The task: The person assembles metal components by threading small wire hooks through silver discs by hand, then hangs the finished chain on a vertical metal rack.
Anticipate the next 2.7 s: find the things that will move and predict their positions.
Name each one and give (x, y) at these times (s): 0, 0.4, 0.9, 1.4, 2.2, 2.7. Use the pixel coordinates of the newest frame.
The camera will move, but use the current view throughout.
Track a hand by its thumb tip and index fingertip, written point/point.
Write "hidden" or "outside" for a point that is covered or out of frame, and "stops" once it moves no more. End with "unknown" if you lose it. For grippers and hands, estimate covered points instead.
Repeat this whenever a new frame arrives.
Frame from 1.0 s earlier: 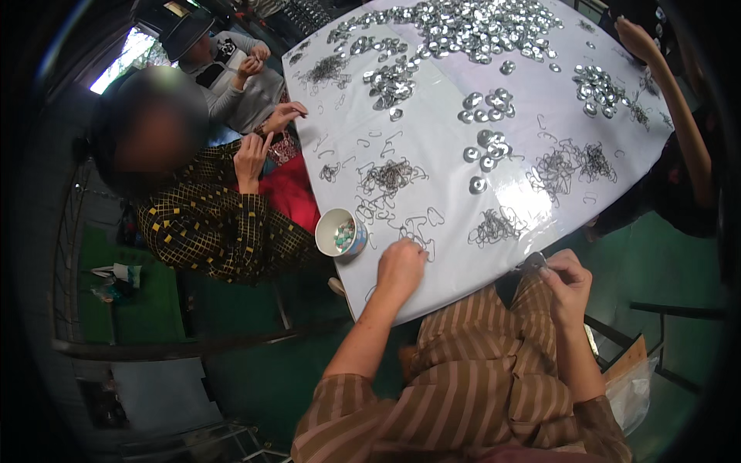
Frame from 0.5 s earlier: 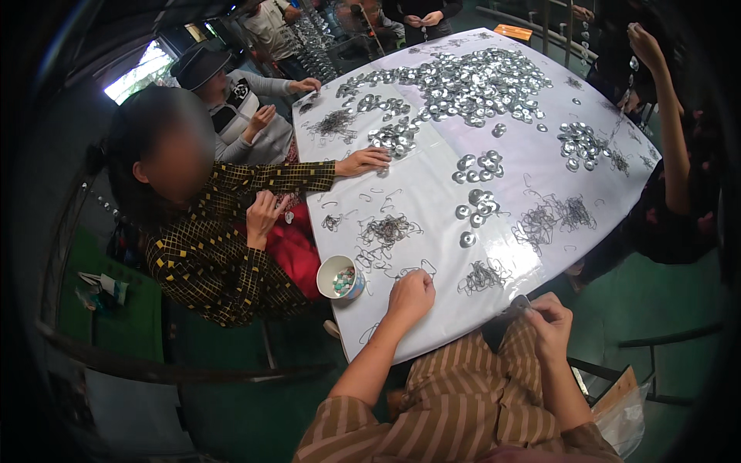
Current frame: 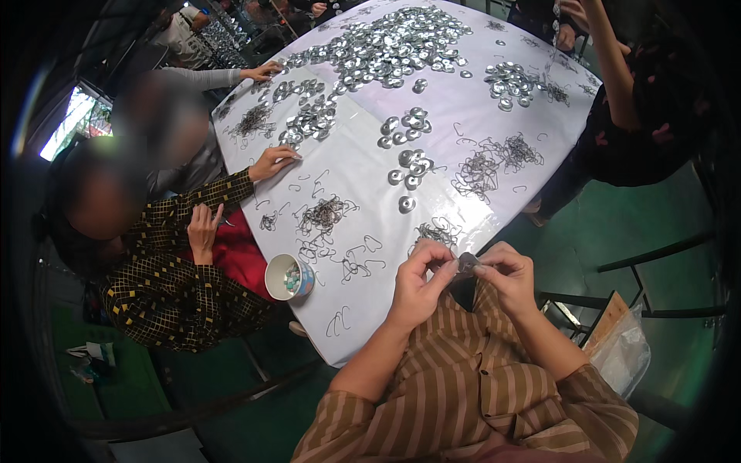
silver disc: (406, 204) (406, 204) (410, 201) (465, 242) (474, 260) (473, 259)
left hand: (454, 266)/(451, 261) (455, 265)/(456, 259) (455, 270)/(460, 264) (462, 263)/(464, 254) (391, 250)/(391, 245) (347, 241)/(347, 241)
right hand: (476, 271)/(476, 265) (473, 265)/(471, 260) (412, 209)/(417, 199) (474, 244)/(471, 240) (488, 266)/(484, 256) (485, 266)/(481, 256)

